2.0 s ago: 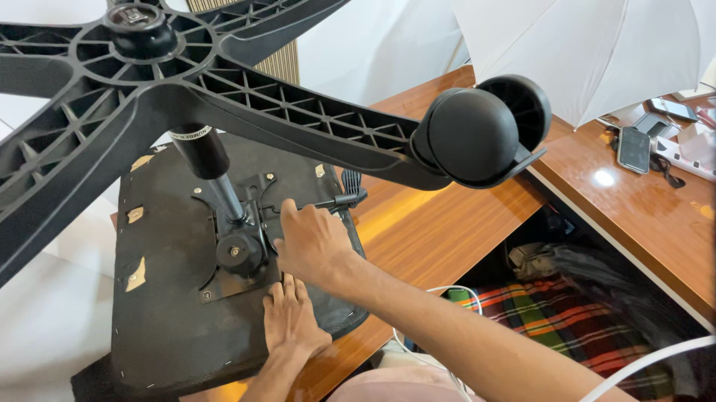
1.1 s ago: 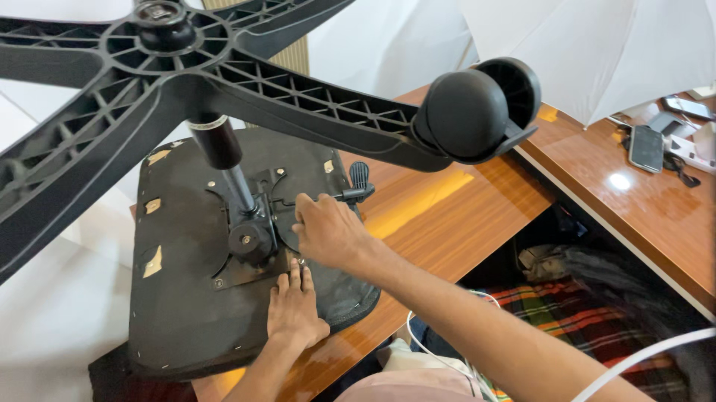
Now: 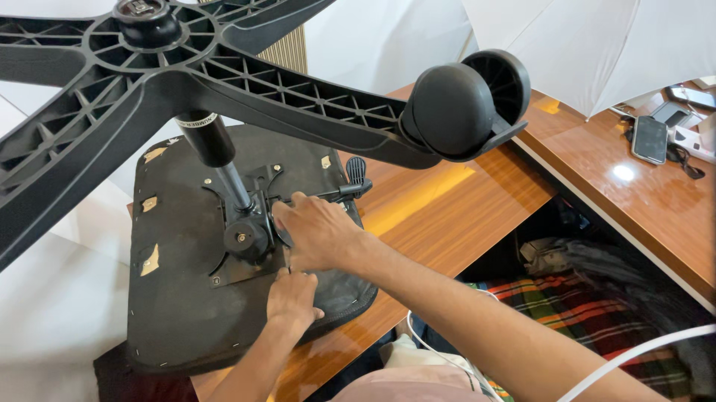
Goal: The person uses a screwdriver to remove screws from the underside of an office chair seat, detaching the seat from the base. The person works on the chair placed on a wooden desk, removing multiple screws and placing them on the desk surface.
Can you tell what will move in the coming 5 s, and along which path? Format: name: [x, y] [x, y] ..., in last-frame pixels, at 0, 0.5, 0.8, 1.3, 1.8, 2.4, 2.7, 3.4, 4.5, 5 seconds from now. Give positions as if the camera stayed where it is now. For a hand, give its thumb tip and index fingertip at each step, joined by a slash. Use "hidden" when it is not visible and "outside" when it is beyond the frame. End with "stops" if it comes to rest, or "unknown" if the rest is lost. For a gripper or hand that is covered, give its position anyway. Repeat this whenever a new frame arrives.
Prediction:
left hand: [319, 317]/[305, 288] [320, 318]/[308, 289] [320, 318]/[308, 292] [319, 318]/[308, 291] [320, 318]/[309, 288] [321, 317]/[306, 292] [321, 318]/[307, 291] [321, 315]/[307, 291] [308, 289]/[298, 266] [305, 302]/[298, 262]
right hand: [294, 253]/[293, 225] [303, 242]/[293, 226] [281, 231]/[302, 219] [290, 231]/[289, 211] [288, 225]/[284, 204] [286, 242]/[270, 216] [273, 224]/[282, 206] [284, 229]/[282, 205] [300, 249]/[285, 219] [286, 227]/[277, 195]

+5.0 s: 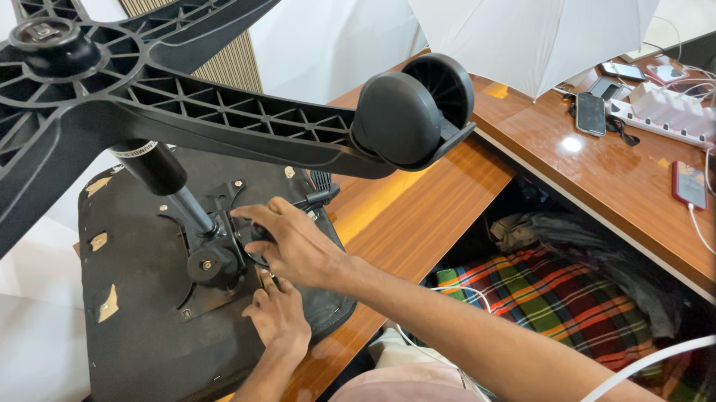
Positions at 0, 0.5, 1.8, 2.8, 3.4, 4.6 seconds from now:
left hand: [289, 316]/[276, 277] [290, 318]/[277, 276] [308, 336]/[288, 285] [300, 339]/[286, 290] stops
right hand: [254, 247]/[239, 214] [252, 249]/[240, 226] [251, 237]/[220, 221] [275, 224]/[247, 206] [260, 251]/[241, 210] [269, 260]/[247, 211]

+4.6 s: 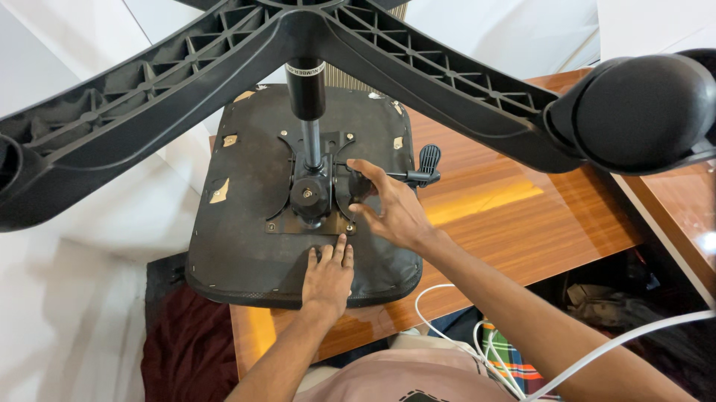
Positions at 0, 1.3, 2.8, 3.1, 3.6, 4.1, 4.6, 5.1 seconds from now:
black T-handle screwdriver: [360, 188] [365, 187] [364, 177] [359, 181] [362, 184] [354, 184] [358, 186] [344, 187]
left hand: [342, 292]/[347, 245] [343, 291]/[348, 246] [340, 288]/[348, 243] [342, 289]/[348, 244] [338, 276]/[347, 243] [343, 293]/[347, 239] [339, 296]/[350, 223] [341, 290]/[349, 229]
right hand: [354, 209]/[356, 158] [360, 208]/[365, 160] [353, 201]/[364, 148] [350, 200]/[353, 152] [356, 204]/[354, 156] [349, 205]/[348, 153] [349, 208]/[354, 156] [340, 207]/[333, 158]

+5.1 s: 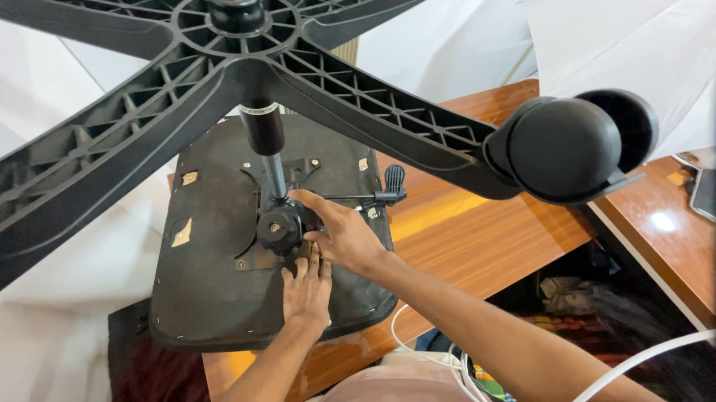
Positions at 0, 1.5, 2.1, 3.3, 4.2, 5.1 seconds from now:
left hand: [320, 319]/[322, 255] [315, 300]/[319, 263] [315, 301]/[317, 259] [315, 301]/[317, 274] [315, 300]/[318, 266] [315, 306]/[318, 259]

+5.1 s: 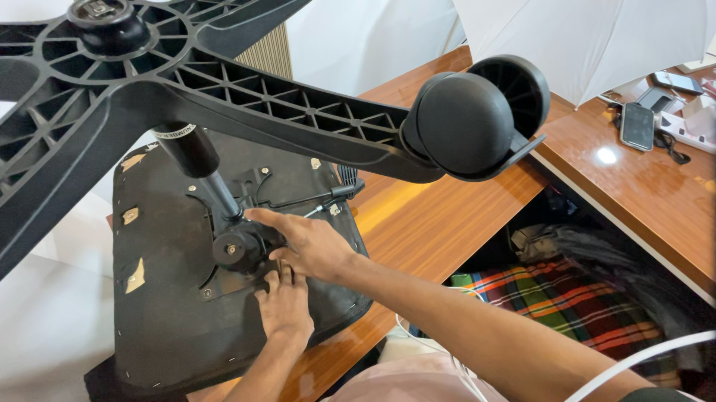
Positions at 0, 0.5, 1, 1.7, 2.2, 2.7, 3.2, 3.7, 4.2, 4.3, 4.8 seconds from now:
black T-handle screwdriver: [268, 234] [274, 227] [274, 227] [275, 232] [278, 228] [277, 231] [281, 220] [281, 222] [278, 225] [276, 227] [277, 235]
left hand: [299, 318]/[293, 269] [299, 322]/[293, 265] [297, 320]/[293, 264] [296, 321]/[294, 268] [295, 316]/[296, 267] [303, 321]/[296, 266] [313, 327]/[300, 273] stops
right hand: [271, 259]/[250, 209] [277, 254]/[262, 197] [279, 253]/[264, 199] [277, 253]/[260, 203] [282, 253]/[265, 197] [281, 253]/[266, 203] [277, 248]/[268, 193] [278, 247]/[266, 196] [280, 252]/[262, 200] [284, 251]/[259, 201] [267, 261]/[273, 206]

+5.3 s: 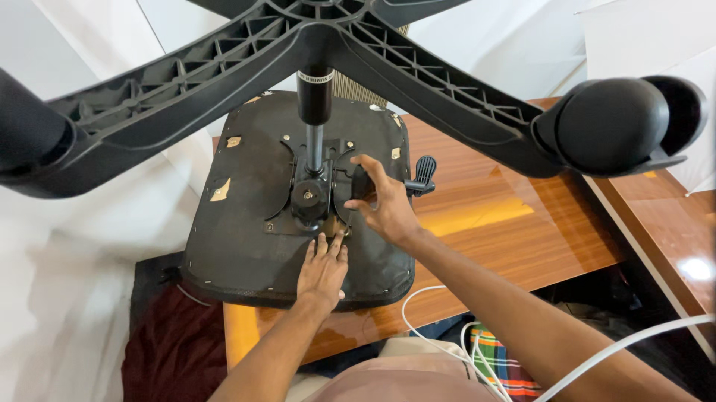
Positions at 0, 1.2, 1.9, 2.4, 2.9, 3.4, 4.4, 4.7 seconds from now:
black T-handle screwdriver: [361, 183] [379, 188] [368, 193] [367, 190] [366, 191] [366, 189] [361, 195] [361, 198]
right hand: [345, 204]/[356, 158] [358, 200]/[384, 165] [359, 208]/[365, 167] [364, 206]/[363, 167] [359, 207]/[364, 168] [361, 205]/[363, 166] [360, 209]/[359, 171] [357, 212]/[362, 173]

